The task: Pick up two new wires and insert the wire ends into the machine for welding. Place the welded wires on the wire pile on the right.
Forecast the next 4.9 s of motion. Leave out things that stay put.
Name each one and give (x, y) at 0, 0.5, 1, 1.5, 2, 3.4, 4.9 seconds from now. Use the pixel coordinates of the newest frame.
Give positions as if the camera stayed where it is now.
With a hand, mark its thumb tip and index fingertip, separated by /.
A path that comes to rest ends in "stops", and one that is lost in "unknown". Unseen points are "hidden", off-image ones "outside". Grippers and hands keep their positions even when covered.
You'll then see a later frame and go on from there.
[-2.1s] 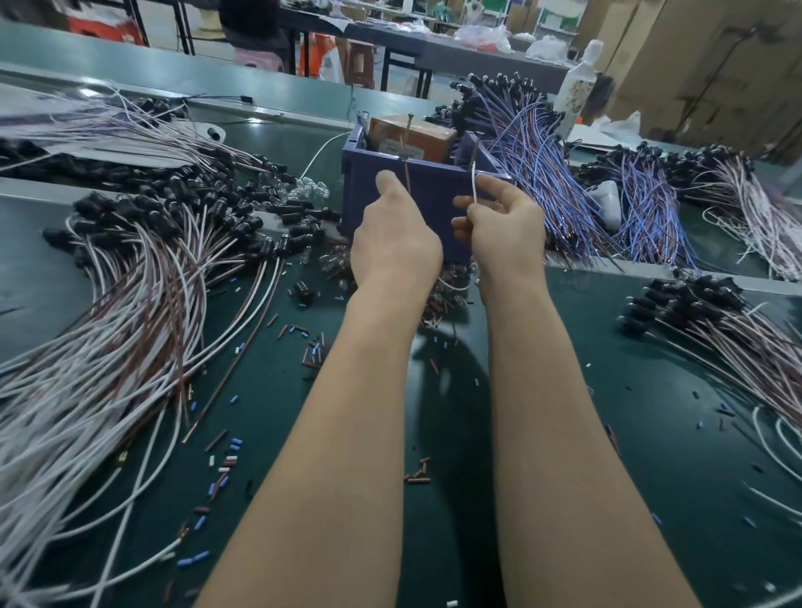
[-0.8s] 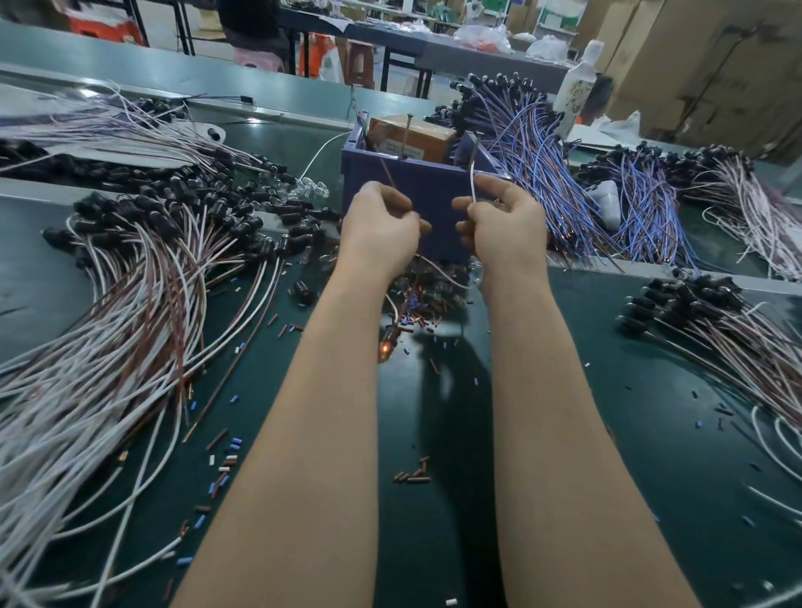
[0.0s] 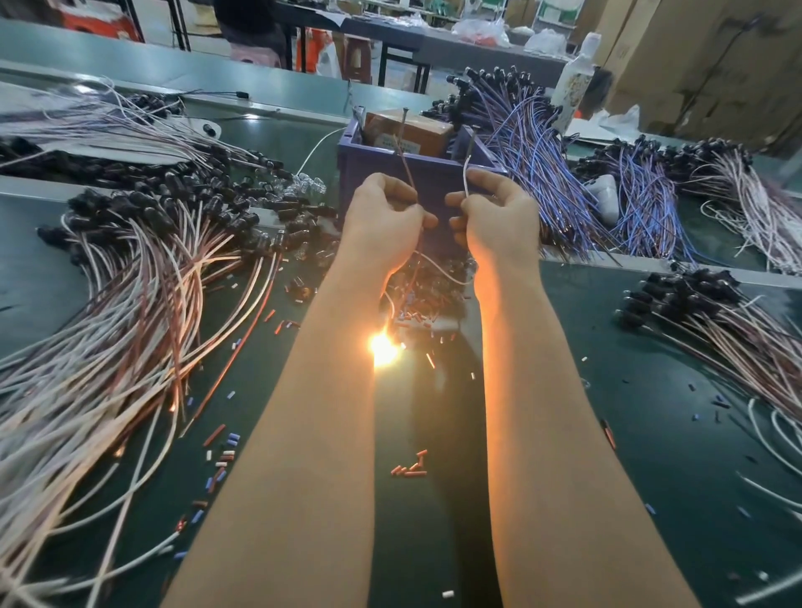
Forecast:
brown and white wire pair with black bulb socket: (432, 265) (446, 267) (461, 245) (445, 241) (503, 159) outside hidden
left hand: (413, 206)/(414, 189) (433, 227)/(434, 223) (469, 255)/(467, 271) (419, 110)/(431, 144) (492, 125)/(486, 146) outside unknown
right hand: (469, 208)/(463, 174) (485, 188)/(483, 161) (556, 182)/(560, 153) (413, 170)/(410, 209) (450, 175)/(443, 180) outside unknown

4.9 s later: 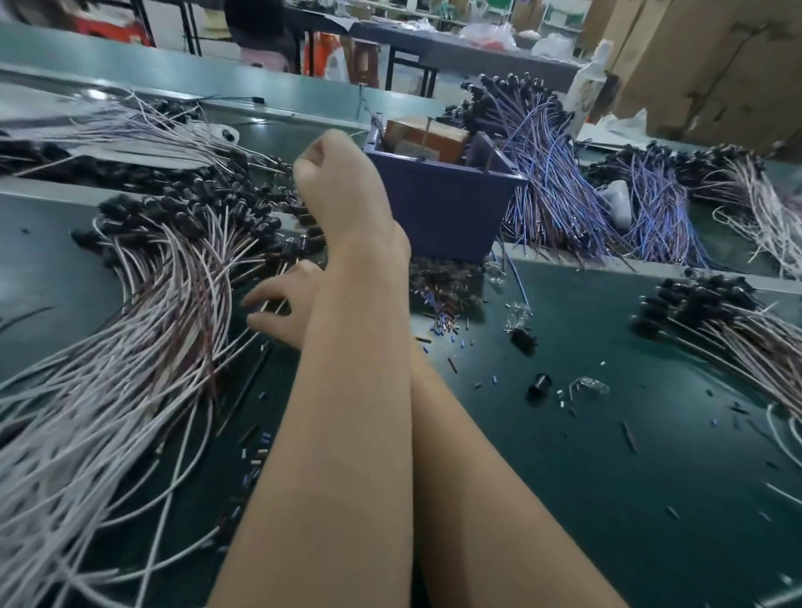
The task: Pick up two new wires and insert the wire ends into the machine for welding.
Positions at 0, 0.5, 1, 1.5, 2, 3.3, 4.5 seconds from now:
brown and white wire pair with black bulb socket: hidden (272, 363) (286, 354) (290, 311) (464, 212) (461, 256) (433, 283)

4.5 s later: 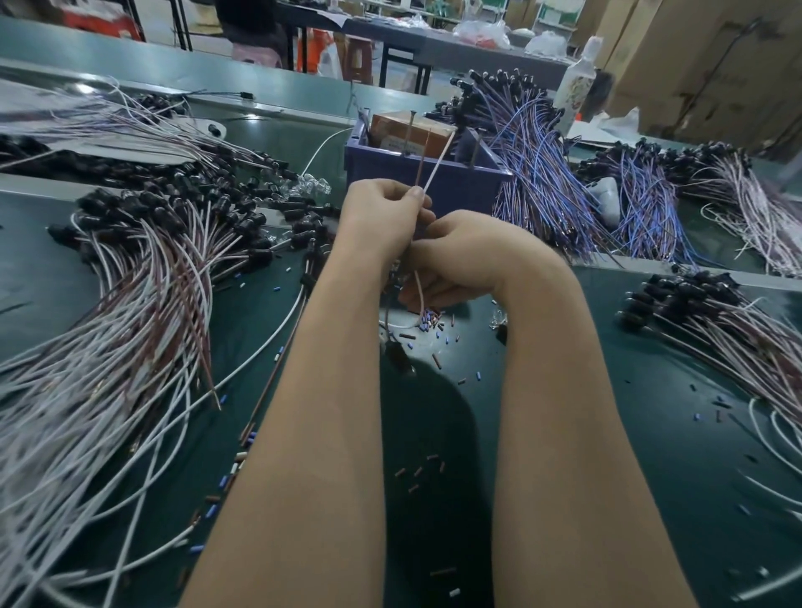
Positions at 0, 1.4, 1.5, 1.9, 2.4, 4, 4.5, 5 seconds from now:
brown and white wire pair with black bulb socket: (417, 278) (422, 274) (421, 274) (414, 285) (412, 294) (411, 284) stops
left hand: (414, 188)/(430, 202) (412, 207)/(428, 209) (409, 207)/(424, 212) (400, 204)/(402, 207) (394, 207)/(400, 200) (386, 206)/(392, 194) unknown
right hand: (405, 258)/(398, 271) (423, 213)/(423, 205) (415, 213)/(420, 213) (456, 199)/(463, 194) (448, 227)/(436, 207) (465, 221)/(452, 208) unknown

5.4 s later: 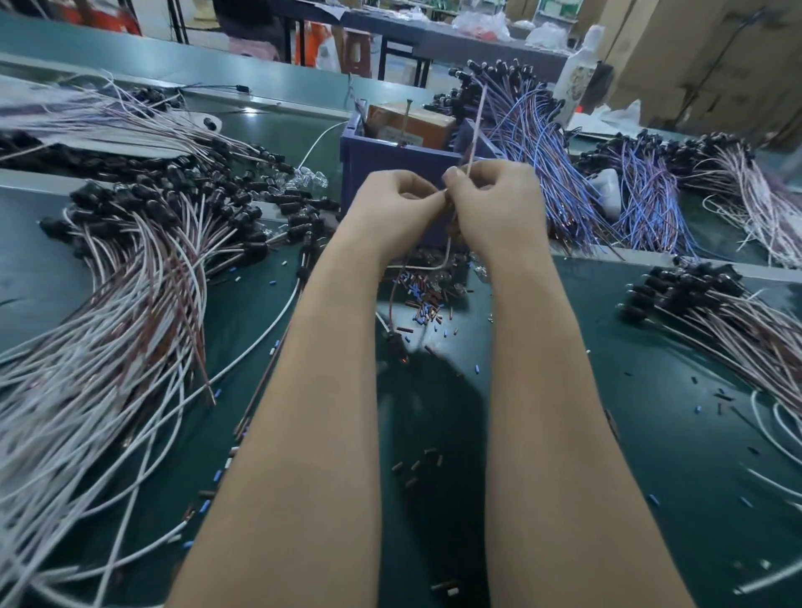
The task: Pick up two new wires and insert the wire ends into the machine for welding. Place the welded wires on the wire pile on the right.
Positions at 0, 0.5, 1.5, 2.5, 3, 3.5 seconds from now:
brown and white wire pair with black bulb socket: (424, 267) (409, 244) (437, 222) (562, 112) (713, 250) outside
left hand: (445, 193)/(443, 204) (409, 274)/(391, 270) (451, 225)/(463, 216) (496, 99)/(528, 90) unknown
right hand: (447, 168)/(438, 191) (570, 111)/(544, 116) (447, 201)/(444, 221) (642, 99)/(607, 113) outside outside

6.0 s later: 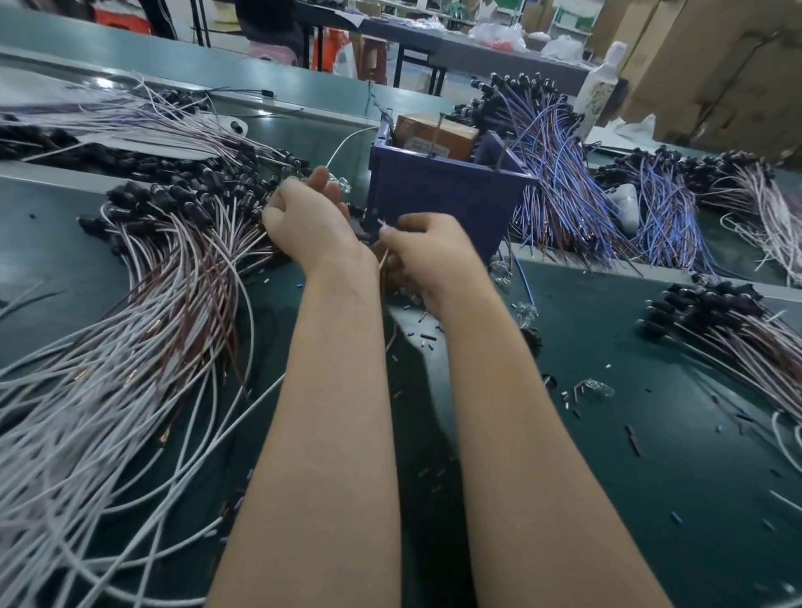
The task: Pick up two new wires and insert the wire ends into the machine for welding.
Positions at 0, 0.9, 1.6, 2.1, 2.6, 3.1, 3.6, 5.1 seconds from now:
brown and white wire pair with black bulb socket: (381, 263) (475, 190) (456, 194) (461, 268) (435, 280) (434, 266) (451, 255) (462, 282)
left hand: (305, 197)/(304, 183) (447, 184)/(468, 178) (430, 142)/(438, 142) (452, 218)/(467, 234) (460, 208)/(459, 234) (442, 199)/(454, 214) (470, 208)/(471, 221) (484, 274)/(487, 286)
right hand: (383, 233)/(390, 226) (557, 217)/(552, 203) (545, 144)/(527, 162) (462, 182)/(452, 190) (449, 239)/(433, 245) (449, 210)/(444, 218) (479, 177)/(478, 189) (545, 189)/(537, 181)

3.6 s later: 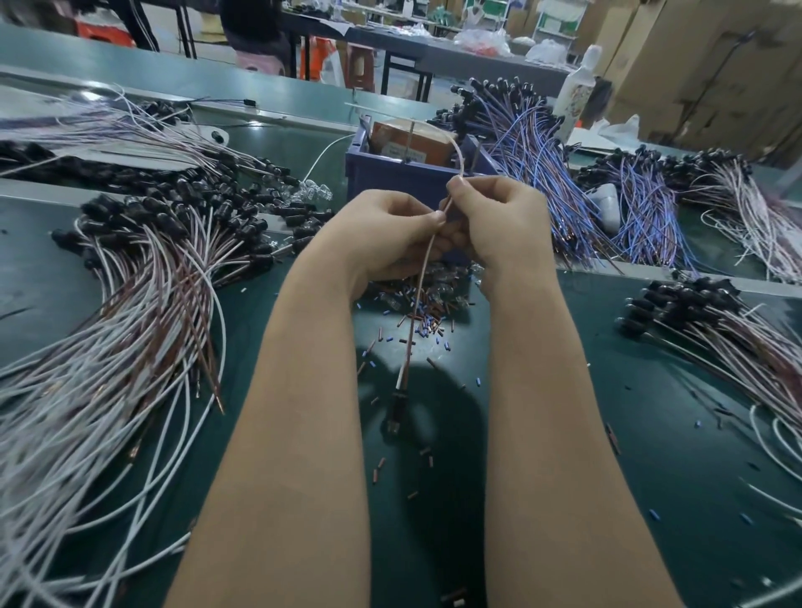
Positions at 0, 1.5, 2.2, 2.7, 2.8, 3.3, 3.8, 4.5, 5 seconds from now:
brown and white wire pair with black bulb socket: (426, 259) (439, 287) (409, 302) (425, 303) (449, 303) (468, 311) (474, 316) (419, 327) (404, 328)
left hand: (443, 213)/(444, 225) (460, 277)/(462, 289) (438, 224)/(451, 230) (431, 244)/(431, 246) (430, 244)/(424, 247) (395, 204)/(391, 205) (405, 210)/(407, 208) (432, 274)/(440, 292) (387, 192)/(382, 222)
right hand: (451, 181)/(449, 194) (519, 192)/(509, 185) (440, 202)/(420, 208) (453, 215)/(440, 219) (460, 220)/(441, 224) (447, 225)/(450, 200) (450, 233)/(443, 207) (518, 154)/(557, 132) (361, 301)/(378, 303)

